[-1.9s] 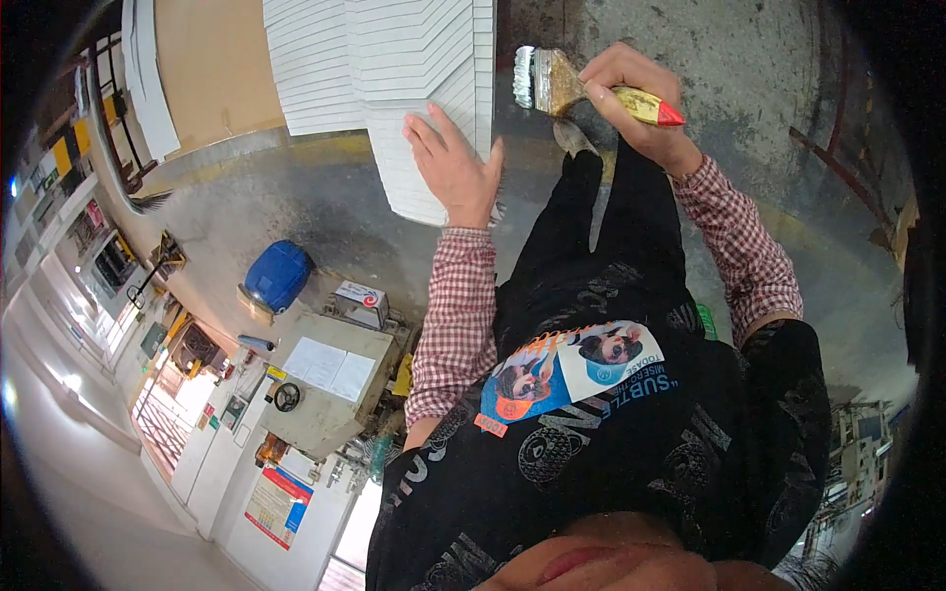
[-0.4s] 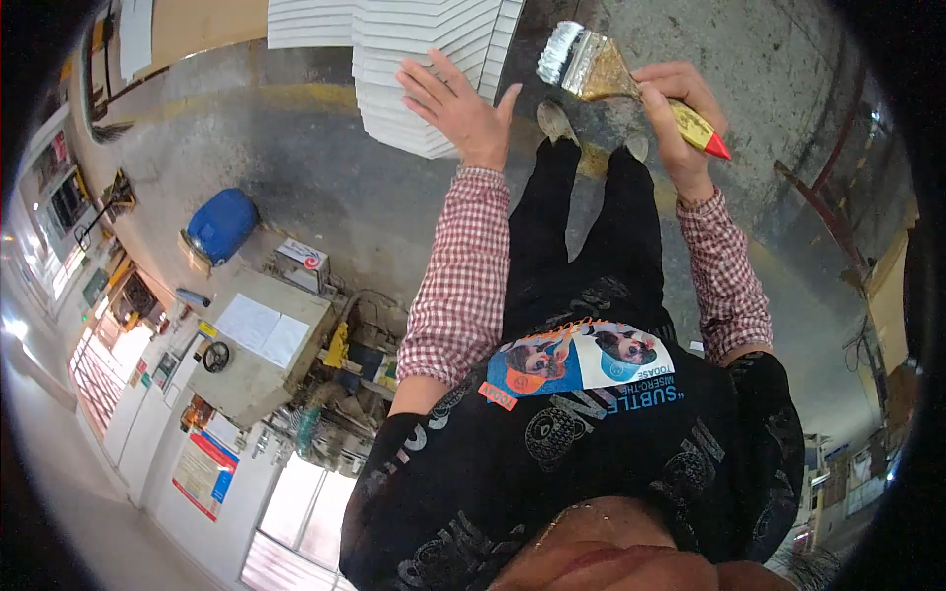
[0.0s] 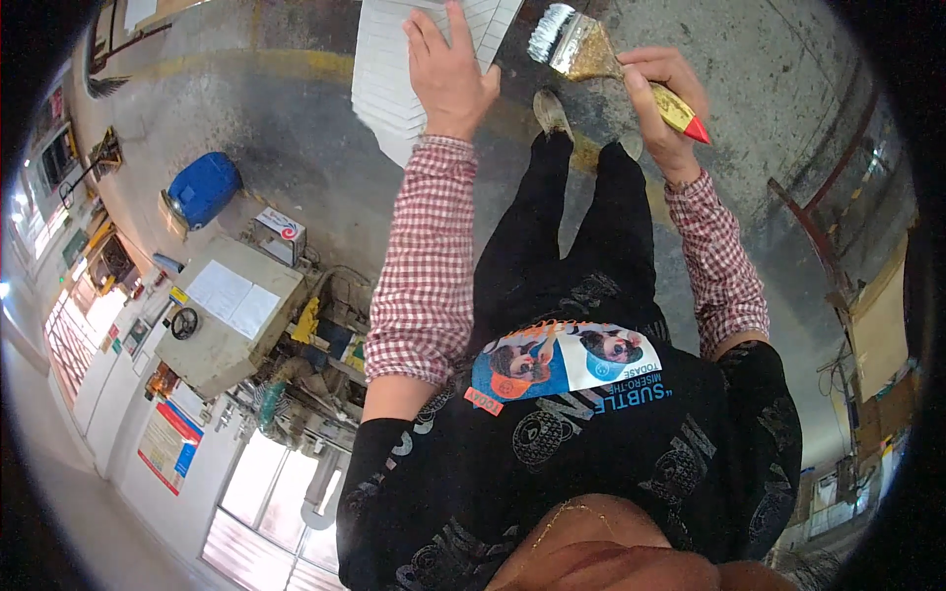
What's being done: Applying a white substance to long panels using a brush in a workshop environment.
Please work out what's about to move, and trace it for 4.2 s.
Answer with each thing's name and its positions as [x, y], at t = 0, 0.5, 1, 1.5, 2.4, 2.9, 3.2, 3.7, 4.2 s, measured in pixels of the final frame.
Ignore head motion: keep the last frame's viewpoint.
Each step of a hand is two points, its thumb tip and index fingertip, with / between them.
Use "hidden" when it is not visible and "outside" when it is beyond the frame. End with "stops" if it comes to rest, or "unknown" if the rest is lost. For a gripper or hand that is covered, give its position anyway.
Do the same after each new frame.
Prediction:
paintbrush with yellow and red handle: [613, 65] [581, 52] [588, 66] [597, 52] [764, 95] hidden hidden hidden hidden
left hand: [487, 63]/outside [462, 50]/outside [463, 51]/outside [476, 56]/[457, 1] [454, 75]/[421, 24] outside unknown
right hand: [630, 70]/[633, 73] [595, 58]/[597, 57] [604, 62]/[608, 62] [604, 50]/[614, 53] [795, 95]/[785, 97] unknown

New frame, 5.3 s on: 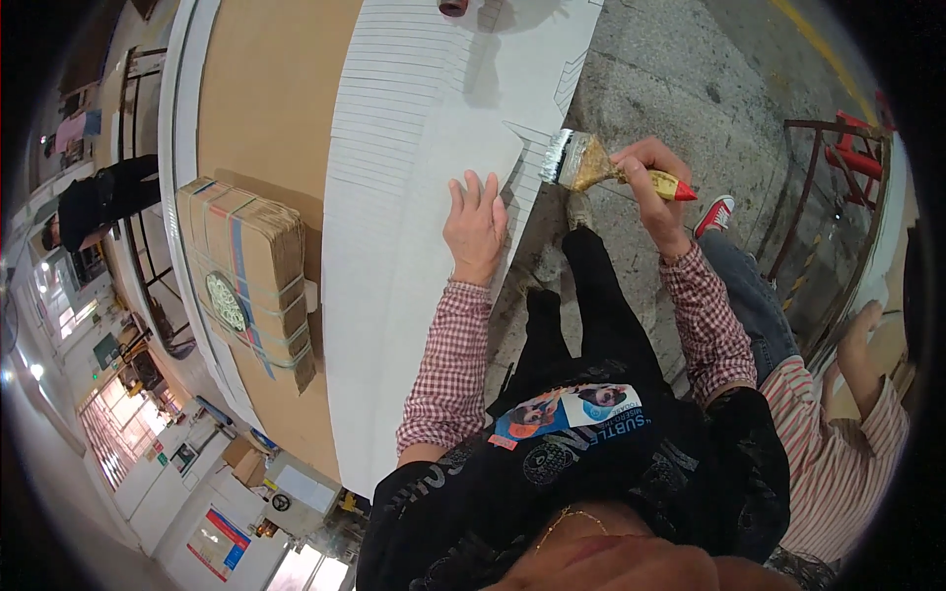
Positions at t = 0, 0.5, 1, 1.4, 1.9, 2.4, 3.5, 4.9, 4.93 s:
paintbrush with yellow and red handle: [612, 168] [606, 166] [615, 173] [605, 188] [606, 220] [597, 228] [558, 302] outside outside
left hand: [496, 197]/[493, 173] [499, 197]/[496, 175] [501, 197]/[500, 175] [507, 199]/[505, 177] [512, 241]/[484, 208] [505, 229]/[495, 199] [502, 259]/[485, 227] [486, 313]/[446, 290] [485, 314]/[446, 292]
right hand: [628, 160]/[623, 165] [620, 161]/[617, 165] [629, 172]/[627, 178] [615, 196]/[619, 202] [620, 225]/[622, 231] [606, 239]/[608, 243] [569, 307]/[572, 309] outside outside

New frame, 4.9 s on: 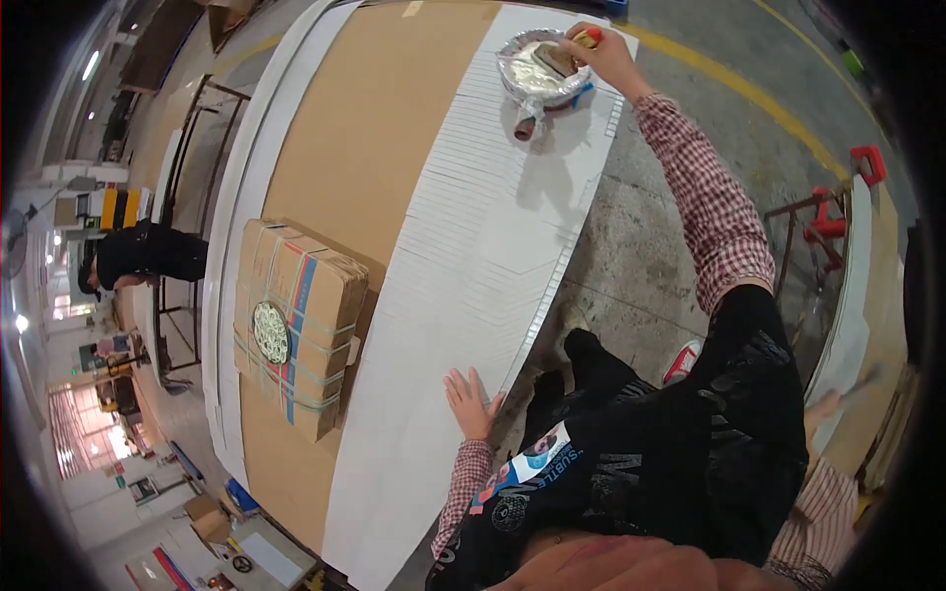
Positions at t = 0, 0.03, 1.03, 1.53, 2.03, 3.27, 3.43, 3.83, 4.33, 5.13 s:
paintbrush with yellow and red handle: [566, 55] [558, 53] [547, 39] [719, 156] [589, 389] [572, 390] [588, 373] [579, 395] [569, 412] [532, 457]
left hand: [503, 392]/[471, 368] [503, 393]/[470, 369] [511, 395]/[479, 370] [515, 388]/[502, 359] [505, 383]/[502, 356] [503, 406]/[486, 377] [504, 405]/[492, 377] [498, 400]/[497, 375] [499, 425]/[481, 402] [490, 432]/[474, 410]
right hand: [565, 41]/[570, 40] [555, 42]/[561, 41] [541, 31]/[547, 26] [669, 136]/[663, 134] [602, 385]/[596, 385] [578, 383]/[579, 386] [592, 373]/[593, 376] [583, 397]/[583, 398] [574, 413]/[575, 413] [539, 453]/[540, 454]

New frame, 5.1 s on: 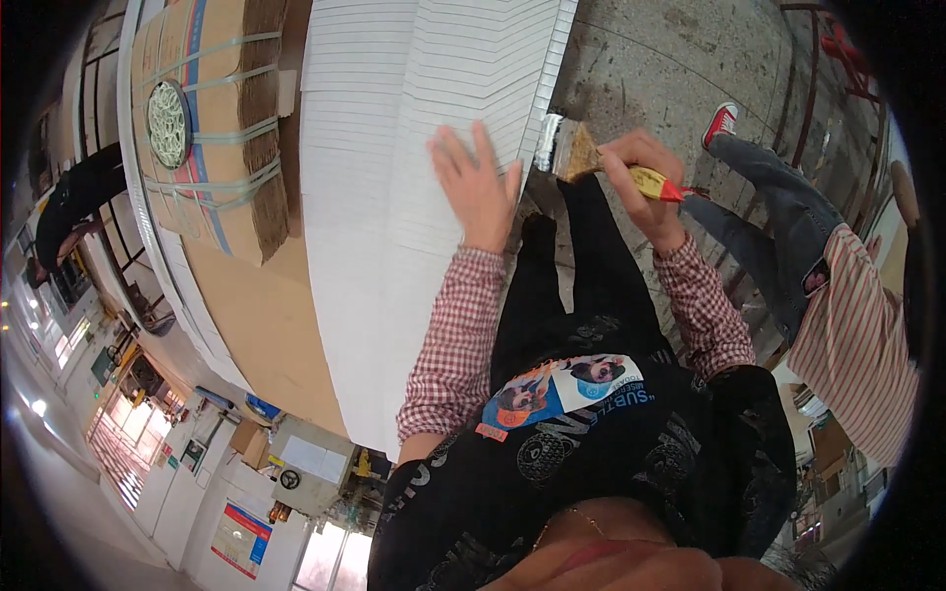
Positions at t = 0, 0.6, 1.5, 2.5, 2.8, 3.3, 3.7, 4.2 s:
paintbrush with yellow and red handle: [603, 161] [600, 163] [570, 231] [573, 241] [550, 265] [559, 272] [559, 278] [564, 281]
left hand: [515, 163]/[482, 128] [493, 181]/[474, 148] [483, 210]/[467, 178] [477, 236]/[464, 209] [488, 239]/[465, 210] [482, 264]/[468, 237] [487, 258]/[475, 233] [494, 286]/[473, 260]
right hand: [612, 150]/[614, 154] [610, 162]/[613, 165] [579, 225]/[581, 227] [581, 245]/[582, 245] [560, 264]/[561, 263] [566, 274]/[567, 273] [566, 280]/[568, 280] [569, 285]/[570, 285]

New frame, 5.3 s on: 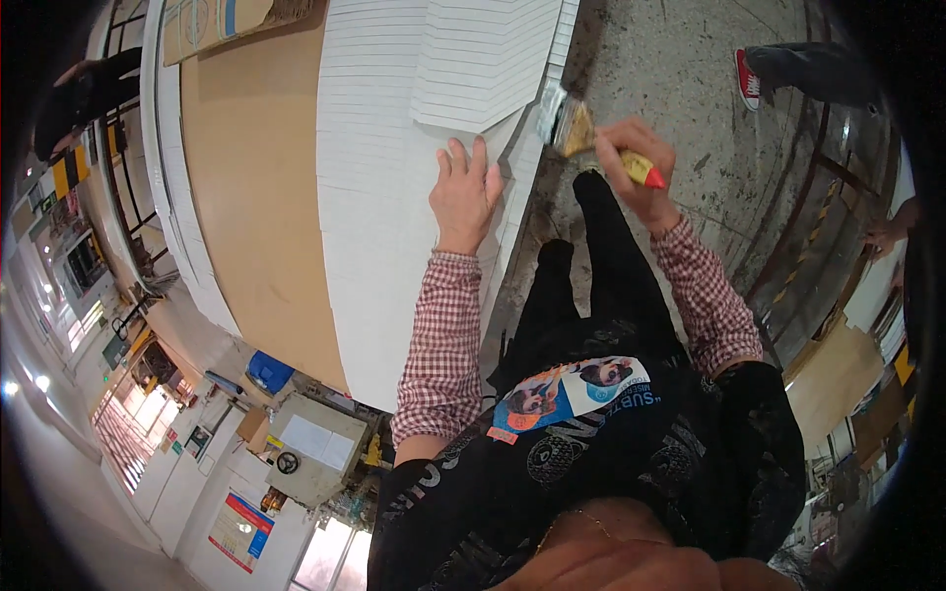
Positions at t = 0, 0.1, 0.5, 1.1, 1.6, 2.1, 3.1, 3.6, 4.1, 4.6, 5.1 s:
paintbrush with yellow and red handle: [597, 136] [593, 166] [580, 175] [585, 211] [582, 241] [573, 268] [555, 285] [550, 313] [609, 301] [585, 296] [584, 298]
left hand: [492, 166]/[477, 136] [492, 162]/[477, 135] [509, 165]/[479, 133] [494, 190]/[478, 163] [512, 223]/[468, 192] [494, 222]/[481, 196] [482, 255]/[469, 231] [501, 245]/[478, 220] [510, 273]/[470, 250] [494, 274]/[478, 248] [497, 274]/[482, 247]
right hand: [603, 138]/[605, 142] [601, 158]/[604, 163] [589, 172]/[592, 174] [592, 202]/[595, 203] [585, 235]/[589, 237] [578, 261]/[580, 263] [560, 284]/[563, 287] [555, 309]/[557, 310] [629, 317]/[626, 310] [599, 300]/[593, 297] [593, 306]/[588, 304]

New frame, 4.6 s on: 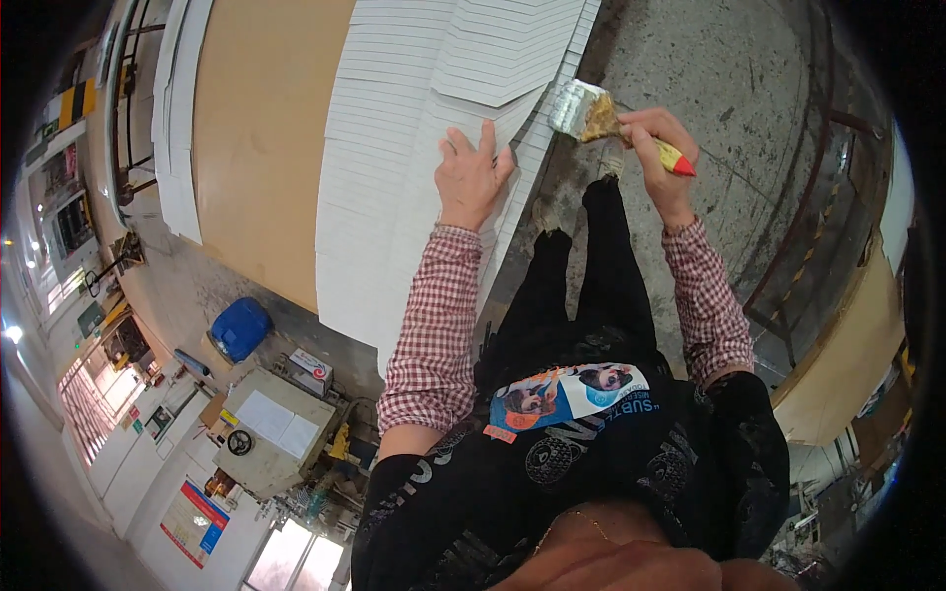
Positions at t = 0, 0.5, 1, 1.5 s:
paintbrush with yellow and red handle: [619, 127] [618, 128] [616, 146] [632, 206]
left hand: [503, 148]/[486, 118] [507, 144]/[490, 116] [509, 201]/[480, 166] [511, 195]/[486, 162]
right hand: [637, 129]/[629, 130] [631, 137]/[624, 138] [629, 152]/[623, 152] [653, 205]/[644, 206]

